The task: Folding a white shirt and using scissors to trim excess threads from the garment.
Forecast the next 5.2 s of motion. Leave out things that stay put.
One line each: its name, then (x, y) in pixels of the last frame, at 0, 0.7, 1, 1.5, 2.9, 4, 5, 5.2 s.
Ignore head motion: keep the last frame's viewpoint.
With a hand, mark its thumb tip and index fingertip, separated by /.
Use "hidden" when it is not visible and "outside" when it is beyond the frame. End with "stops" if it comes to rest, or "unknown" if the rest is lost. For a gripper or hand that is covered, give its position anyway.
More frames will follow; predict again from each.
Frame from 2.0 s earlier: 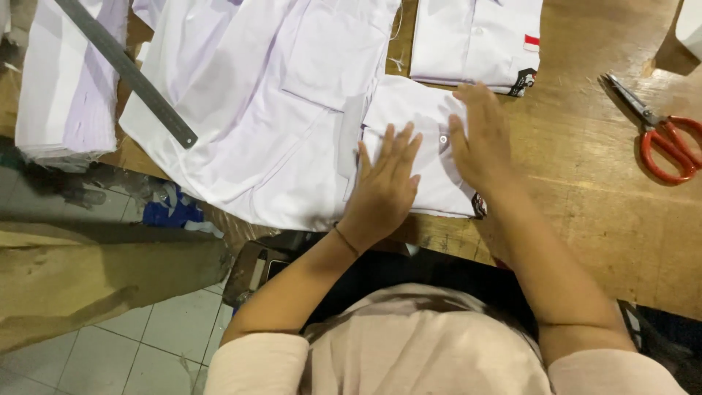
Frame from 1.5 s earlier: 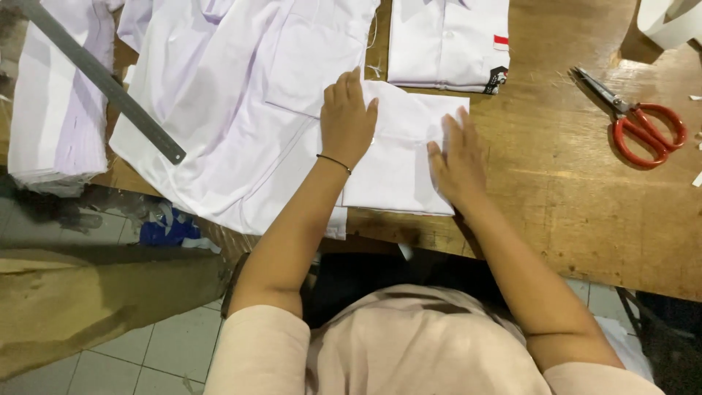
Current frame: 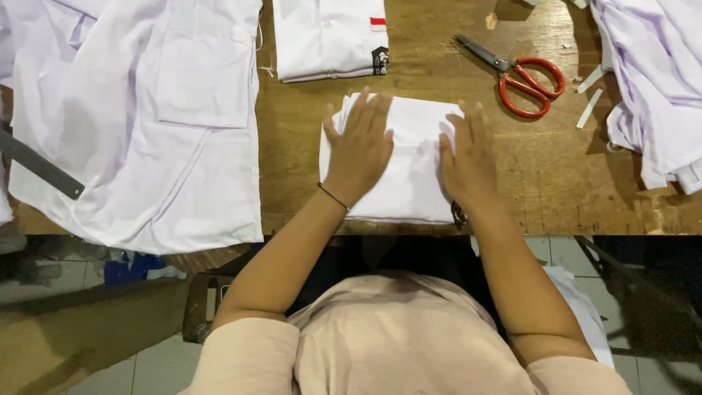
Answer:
left hand: (389, 132)/(388, 95) (380, 167)/(367, 125) (384, 157)/(373, 135) (335, 119)/(335, 125) (277, 142)/(283, 124) (318, 115)/(321, 93) (370, 111)/(371, 103) (394, 131)/(382, 128)
right hand: (443, 137)/(449, 121) (406, 154)/(424, 128) (407, 156)/(422, 131) stops

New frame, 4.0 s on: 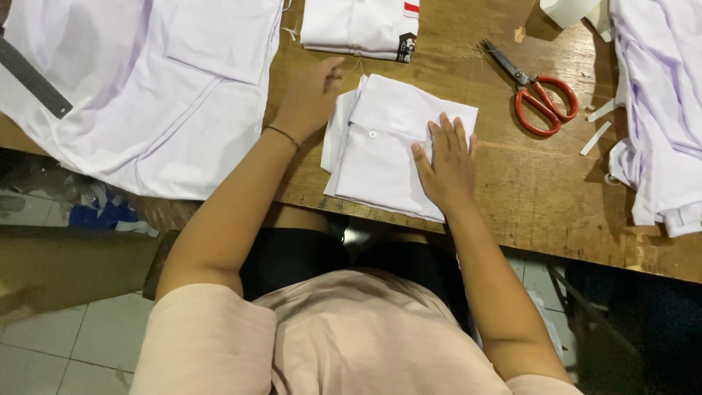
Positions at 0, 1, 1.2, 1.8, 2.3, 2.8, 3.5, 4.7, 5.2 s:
left hand: (336, 81)/(343, 60) (388, 90)/(391, 81) (405, 119)/(394, 112) (309, 53)/(304, 67) (442, 203)/(446, 150) (343, 132)/(330, 91) (352, 149)/(361, 127) (378, 157)/(390, 138) (377, 156)/(390, 137)
right hand: (417, 145)/(430, 125) (418, 144)/(430, 123) (417, 145)/(430, 126) (418, 145)/(430, 125) (424, 145)/(429, 125) (425, 142)/(432, 127) (342, 242)/(327, 219) (493, 100)/(469, 101) (522, 100)/(518, 101)

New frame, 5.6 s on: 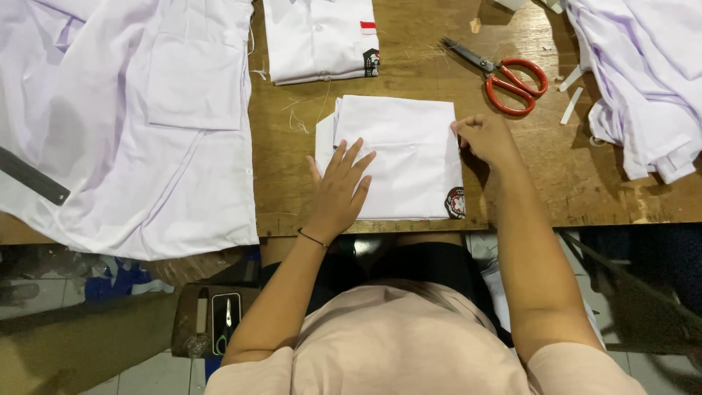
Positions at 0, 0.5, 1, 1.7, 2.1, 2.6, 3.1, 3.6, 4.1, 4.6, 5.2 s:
left hand: (369, 177)/(376, 156) (369, 177)/(376, 156) (367, 178)/(373, 156) (366, 177)/(374, 154) (365, 179)/(371, 158) (337, 185)/(341, 169) (343, 206)/(337, 188) (326, 215)/(325, 197) (342, 223)/(343, 202) stops
right hand: (459, 126)/(458, 127) (467, 92)/(469, 91) (456, 63)/(459, 39) (434, 69)/(406, 81) (362, 95)/(341, 105) (368, 133)/(365, 117) (352, 182)/(354, 148) (358, 183)/(360, 149) (352, 159)/(357, 146) (361, 128)/(364, 126) (431, 82)/(433, 86)

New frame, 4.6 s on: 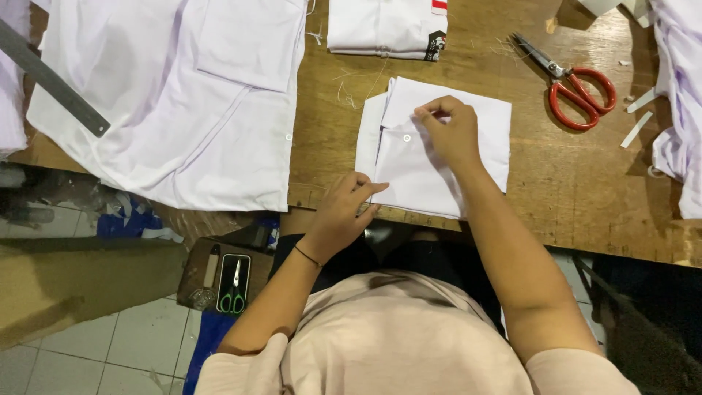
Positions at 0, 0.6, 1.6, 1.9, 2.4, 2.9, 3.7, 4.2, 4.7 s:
folded white shirt with red flag patch: (438, 148) (438, 148) (438, 148) (438, 148) (446, 147) (495, 114) (436, 153) stops
left hand: (377, 206)/(384, 188) (380, 205)/(388, 185) (382, 204)/(391, 186) (373, 184)/(365, 166) (388, 168)/(381, 140) (396, 143)/(397, 100) (375, 197)/(362, 180) (374, 193)/(365, 198) (376, 200)/(367, 199)
right hand: (416, 113)/(419, 112) (500, 78)/(502, 82) (485, 78)/(469, 81) (456, 141)/(462, 122) (433, 171)/(421, 146) (593, 84)/(589, 76) (486, 205)/(501, 203) (489, 208)/(493, 208) (488, 210)/(499, 219)

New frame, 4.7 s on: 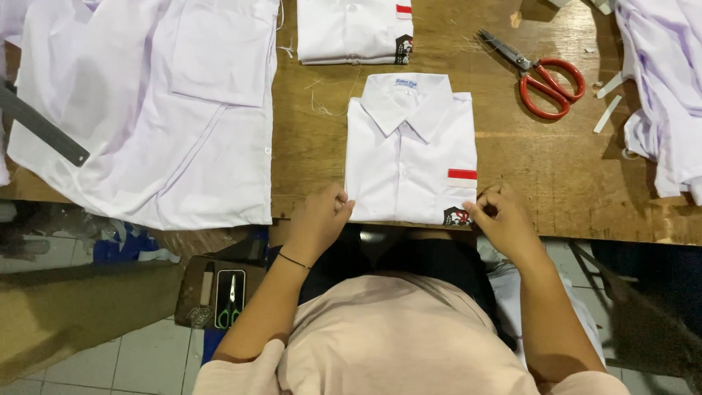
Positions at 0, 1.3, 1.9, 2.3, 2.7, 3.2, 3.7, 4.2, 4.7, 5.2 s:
left hand: (353, 204)/(346, 205) (359, 98)/(368, 87) (357, 96)/(361, 95) (333, 104)/(336, 101) (390, 169)/(380, 130) (370, 226)/(348, 183) (377, 262)/(359, 217) (387, 255)/(379, 209) (410, 153)/(395, 118) (405, 127)/(391, 111)
right hand: (465, 204)/(477, 213) (374, 217)/(374, 207) (371, 226)/(362, 212) (419, 171)/(424, 144) (419, 174)/(437, 138) (420, 174)/(438, 137) unknown

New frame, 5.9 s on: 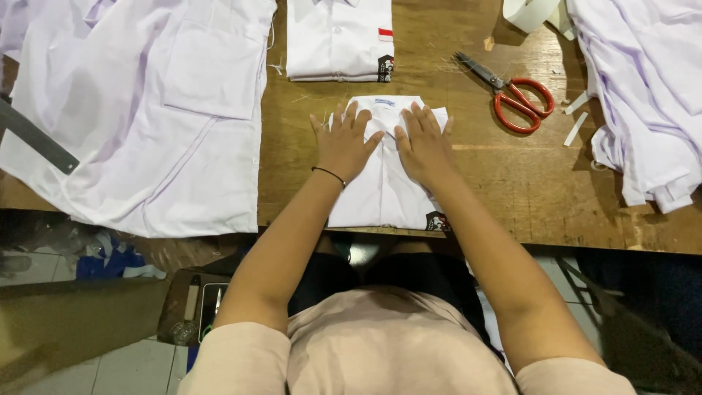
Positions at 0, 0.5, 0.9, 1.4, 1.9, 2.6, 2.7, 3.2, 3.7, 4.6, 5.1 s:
left hand: (381, 132)/(369, 121) (352, 178)/(336, 147) (373, 213)/(366, 177) (417, 185)/(421, 145) (447, 223)/(451, 188) (445, 222)/(448, 189) (445, 222)/(447, 189) (444, 222)/(446, 191) (391, 214)/(397, 206) (380, 215)/(391, 202) (371, 133)/(381, 120)
right hand: (396, 128)/(404, 114) (443, 170)/(456, 144) (405, 215)/(414, 179) (450, 105)/(452, 113) (440, 103)/(440, 99) (445, 114)/(445, 105) (446, 112)/(446, 104) (437, 101)/(441, 100) (336, 113)/(345, 109) (324, 110)/(331, 110) (442, 174)/(443, 173)

